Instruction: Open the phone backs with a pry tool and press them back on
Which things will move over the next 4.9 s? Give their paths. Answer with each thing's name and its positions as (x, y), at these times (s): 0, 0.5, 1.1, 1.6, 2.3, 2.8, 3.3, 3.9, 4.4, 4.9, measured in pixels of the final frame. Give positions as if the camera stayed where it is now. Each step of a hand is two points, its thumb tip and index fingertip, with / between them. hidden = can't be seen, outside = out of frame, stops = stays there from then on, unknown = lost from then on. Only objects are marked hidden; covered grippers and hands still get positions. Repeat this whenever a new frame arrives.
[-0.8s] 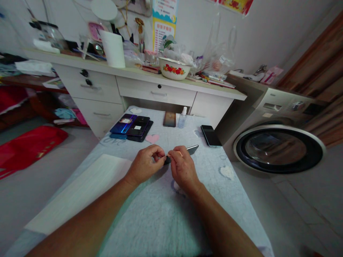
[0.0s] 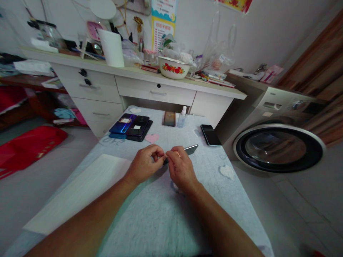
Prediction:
right hand: (171, 158)/(164, 156) (183, 151)/(178, 149) (174, 157)/(167, 154) (187, 151)/(181, 148) (199, 144)/(195, 143) (198, 149)/(194, 150) (197, 145)/(196, 145) (197, 150)/(194, 155) (198, 148)/(194, 148) unknown

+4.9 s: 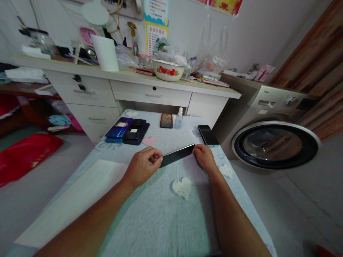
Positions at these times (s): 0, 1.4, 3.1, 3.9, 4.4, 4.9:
black smartphone with silver edge: (177, 155) (175, 155) (175, 155) (173, 157) (172, 159) (172, 161)
left hand: (161, 159)/(162, 159) (158, 155)/(159, 156) (158, 155)/(159, 156) (156, 154)/(158, 154) (156, 155)/(157, 156) (153, 157)/(156, 158)

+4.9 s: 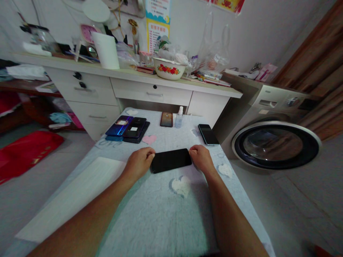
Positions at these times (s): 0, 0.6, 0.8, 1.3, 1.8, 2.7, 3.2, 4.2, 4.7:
left hand: (153, 155)/(156, 156) (154, 158)/(156, 157) (154, 158)/(156, 157) (154, 159)/(157, 156) (158, 159)/(156, 158) (157, 176)/(158, 159) stops
right hand: (192, 151)/(189, 152) (188, 151)/(185, 152) (187, 151)/(184, 152) (178, 155)/(173, 156) (185, 150)/(183, 151) (173, 156)/(169, 157) (185, 150)/(182, 151) (173, 157)/(168, 159) (184, 152)/(180, 153)

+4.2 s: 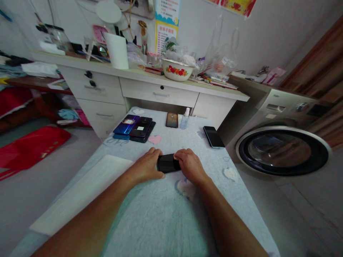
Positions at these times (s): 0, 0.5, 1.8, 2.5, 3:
right hand: (179, 158)/(174, 159) (190, 153)/(186, 154) (180, 161)/(174, 163) (189, 155)/(185, 156) (192, 155)/(188, 156)

